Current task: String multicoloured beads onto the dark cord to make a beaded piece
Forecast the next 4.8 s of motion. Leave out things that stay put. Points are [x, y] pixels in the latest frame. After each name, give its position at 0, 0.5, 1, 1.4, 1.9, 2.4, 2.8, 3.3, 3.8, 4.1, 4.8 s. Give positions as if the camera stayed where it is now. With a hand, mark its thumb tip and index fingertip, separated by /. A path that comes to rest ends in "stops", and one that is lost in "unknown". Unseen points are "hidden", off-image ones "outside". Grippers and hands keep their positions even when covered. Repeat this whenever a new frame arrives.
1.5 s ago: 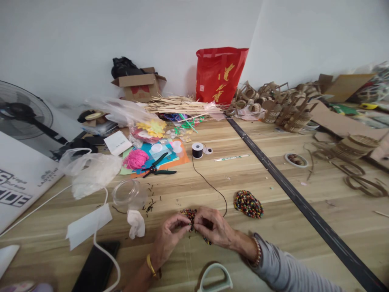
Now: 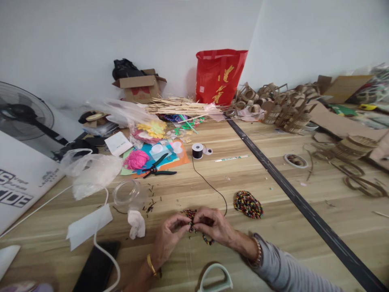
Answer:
dark cord strung with beads: [206, 238] [206, 238] [206, 238] [206, 239] [206, 240] [205, 240] [204, 239] [202, 240] stops
left hand: [191, 227]/[190, 224] [192, 227]/[189, 226] [192, 227]/[190, 227] [191, 227]/[189, 226] [191, 228]/[191, 227] [190, 230]/[190, 228] [191, 231]/[190, 231] [185, 224]/[185, 228] [187, 231]/[187, 234] [188, 230]/[188, 233] [187, 226]/[188, 231]
right hand: [192, 226]/[194, 227] [193, 225]/[193, 228] [193, 224]/[193, 228] [194, 225]/[194, 230] [192, 226]/[192, 229] [191, 230]/[193, 229] [190, 233]/[193, 230] [200, 233]/[198, 233] [204, 234]/[203, 233] [188, 238]/[190, 234] [190, 227]/[192, 231]

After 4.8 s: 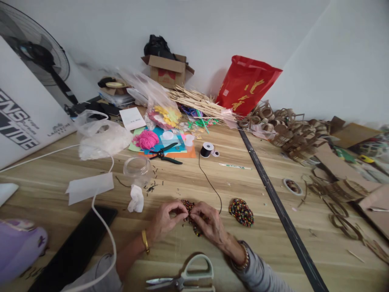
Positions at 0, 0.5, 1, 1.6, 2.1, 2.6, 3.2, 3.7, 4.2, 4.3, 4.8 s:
right hand: [191, 214]/[191, 219] [195, 210]/[195, 215] [195, 208]/[196, 213] [196, 208]/[195, 212] [195, 208]/[196, 212] [196, 208]/[196, 212] [196, 211]/[194, 214] [196, 212]/[194, 216] [195, 213]/[195, 217] stops

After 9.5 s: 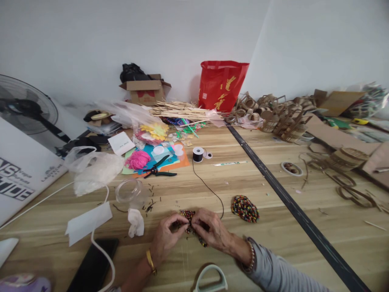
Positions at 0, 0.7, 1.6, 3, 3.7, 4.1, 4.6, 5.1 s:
left hand: [186, 224]/[188, 226] [186, 226]/[188, 225] [187, 224]/[187, 224] [185, 228]/[184, 225] [184, 223]/[185, 222] [185, 223]/[187, 218] [183, 220]/[182, 228] [186, 225]/[186, 225]
right hand: [193, 224]/[193, 228] [192, 225]/[193, 230] [195, 227]/[196, 226] [214, 194]/[212, 201] [188, 223]/[189, 225] [190, 220]/[192, 223] [188, 224]/[189, 224] [187, 224]/[189, 226]

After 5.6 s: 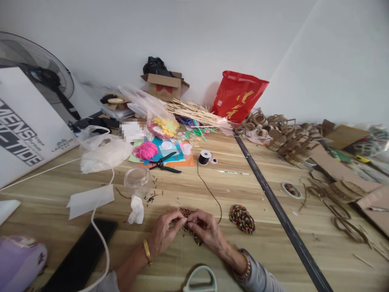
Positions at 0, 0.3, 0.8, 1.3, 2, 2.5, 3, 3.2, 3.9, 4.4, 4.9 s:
left hand: [186, 218]/[183, 228] [185, 217]/[182, 229] [187, 220]/[187, 223] [187, 219]/[185, 226] [183, 220]/[185, 224] [184, 222]/[185, 225] [186, 218]/[187, 221] [186, 217]/[186, 218] [188, 221]/[187, 221] stops
right hand: [188, 224]/[186, 225] [189, 222]/[186, 226] [190, 221]/[189, 224] [190, 221]/[189, 225] [194, 217]/[192, 222] [195, 215]/[194, 219] [195, 217]/[194, 221] [196, 217]/[195, 221] [197, 222]/[195, 226] stops

